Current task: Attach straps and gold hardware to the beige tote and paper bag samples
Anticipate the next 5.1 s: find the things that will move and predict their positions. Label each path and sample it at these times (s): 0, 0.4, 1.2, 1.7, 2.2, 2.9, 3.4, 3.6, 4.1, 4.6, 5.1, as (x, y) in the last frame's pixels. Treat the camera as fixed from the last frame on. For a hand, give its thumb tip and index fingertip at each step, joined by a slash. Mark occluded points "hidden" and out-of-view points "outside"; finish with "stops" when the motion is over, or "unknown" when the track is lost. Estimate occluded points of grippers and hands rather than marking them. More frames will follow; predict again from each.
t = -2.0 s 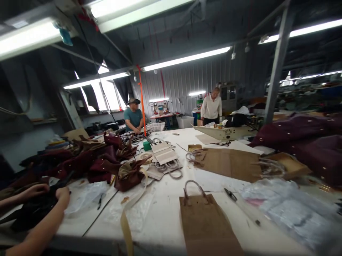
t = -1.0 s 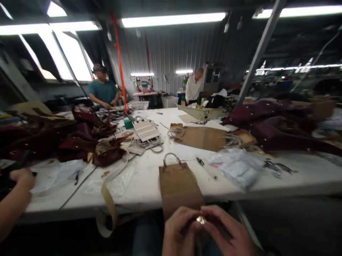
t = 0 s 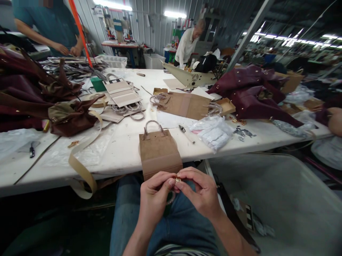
brown tote bag panel with handles: (160, 156) (160, 156) (160, 156) (160, 156) (160, 156) (160, 161) (159, 164) stops
gold turn-lock clasp: (178, 181) (174, 179) (174, 176) (174, 173) (168, 141) (162, 138) (157, 134) (156, 136) stops
left hand: (176, 179)/(178, 177) (174, 179)/(176, 176) (173, 176)/(175, 174) (172, 172)/(174, 169) (152, 145)/(147, 140) (154, 136)/(146, 129) (151, 139)/(151, 137) stops
right hand: (180, 183)/(178, 180) (177, 183)/(176, 181) (175, 180)/(174, 178) (174, 177)/(174, 173) (168, 144)/(169, 143) (160, 140)/(162, 137) (159, 135)/(158, 135) (158, 136)/(157, 135) (159, 137)/(158, 139) (157, 138)/(157, 143) (157, 138)/(158, 143)

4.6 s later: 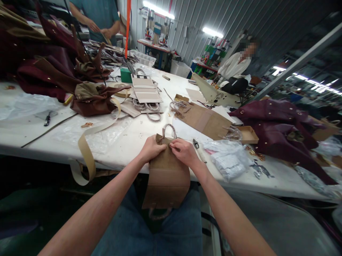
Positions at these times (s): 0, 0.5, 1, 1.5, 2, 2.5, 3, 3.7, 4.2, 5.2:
gold turn-lock clasp: (169, 144) (169, 145) (169, 144) (172, 146) (176, 147) (176, 145) (174, 145) stops
left hand: (166, 146)/(166, 144) (166, 146)/(166, 143) (167, 146)/(166, 143) (170, 148)/(167, 142) (177, 149)/(174, 144) (178, 147)/(174, 142) (176, 146)/(172, 143) (174, 147)/(171, 145) stops
right hand: (172, 146)/(170, 151) (171, 145)/(170, 151) (171, 147)/(170, 152) (175, 144)/(182, 130) (178, 150)/(179, 145) (176, 146)/(178, 144) (175, 146)/(177, 143) (173, 148)/(176, 146) (173, 149)/(175, 142) (175, 149)/(176, 142)

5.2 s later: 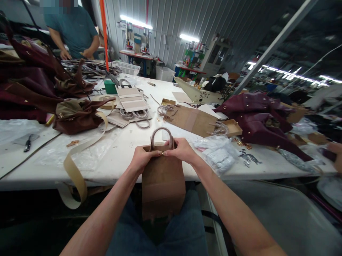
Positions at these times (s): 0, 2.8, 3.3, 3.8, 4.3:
brown tote bag panel with handles: (163, 183) hidden (163, 191) (159, 189) (158, 192)
gold turn-lock clasp: (162, 153) (165, 154) (159, 156) (158, 156) (150, 155)
right hand: (164, 154)/(165, 147) (162, 159)/(159, 154) (161, 158)/(161, 155) (158, 159)/(160, 157) (150, 155)/(150, 155)

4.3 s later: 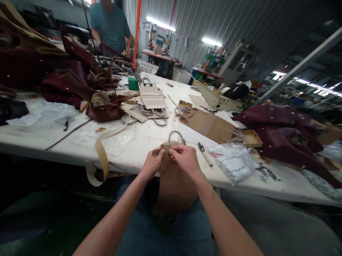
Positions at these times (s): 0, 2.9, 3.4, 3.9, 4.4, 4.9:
gold turn-lock clasp: (170, 151) hidden (180, 154) stops
small gold strap fitting: hidden (269, 154) (210, 160) (206, 165) (205, 166) (192, 152)
right hand: (170, 150)/(169, 150) (277, 150)/(269, 152) (214, 160)/(211, 159) (208, 169)/(205, 166) (208, 168)/(204, 167) (194, 147)/(192, 149)

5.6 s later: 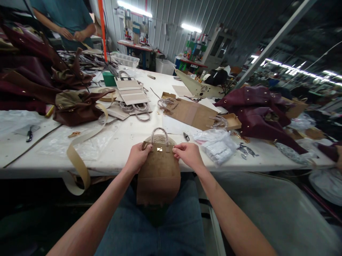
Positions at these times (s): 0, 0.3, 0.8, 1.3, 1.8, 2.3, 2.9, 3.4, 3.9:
brown tote bag panel with handles: (159, 174) (159, 173) (159, 175) (159, 175) (165, 169) (166, 174) (161, 177) (157, 180) (156, 183)
gold turn-lock clasp: (160, 149) (159, 149) (161, 151) (160, 150) (166, 152) (166, 155) (161, 158) (156, 162) (154, 163)
small gold strap fitting: (174, 147) (173, 148) (170, 149) hidden hidden hidden (173, 153) (167, 155) (166, 157)
left hand: (154, 146)/(152, 151) (153, 146)/(152, 151) (155, 147)/(155, 150) (153, 147)/(153, 149) (159, 151)/(159, 149) (156, 153)/(157, 152) (149, 157)/(152, 155) (145, 165)/(148, 163) (141, 166)/(145, 164)
right hand: (174, 150)/(173, 150) (174, 151)/(171, 152) (171, 150)/(170, 152) (171, 150)/(172, 146) (179, 151)/(177, 147) (178, 153)/(176, 151) (173, 156)/(172, 152) (169, 158)/(167, 152) (166, 159)/(165, 153)

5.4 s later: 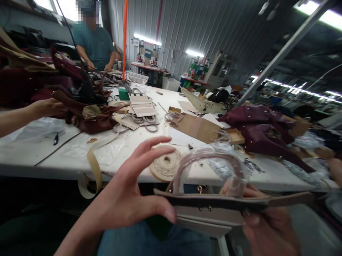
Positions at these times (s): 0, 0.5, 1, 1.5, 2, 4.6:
brown tote bag panel with handles: (208, 210) (189, 196) (175, 188) (171, 174) (168, 179) hidden
gold turn-lock clasp: (200, 189) (186, 179) hidden hidden hidden hidden
left hand: (181, 218)/(175, 156) (161, 208)/(168, 200) (163, 180)/(163, 187) (161, 156)/(155, 161) (160, 153)/(158, 154) unknown
right hand: (248, 213)/(237, 194) (224, 182)/(219, 176) (193, 175)/(189, 172) (179, 156)/(181, 157) (180, 155)/(181, 158) unknown

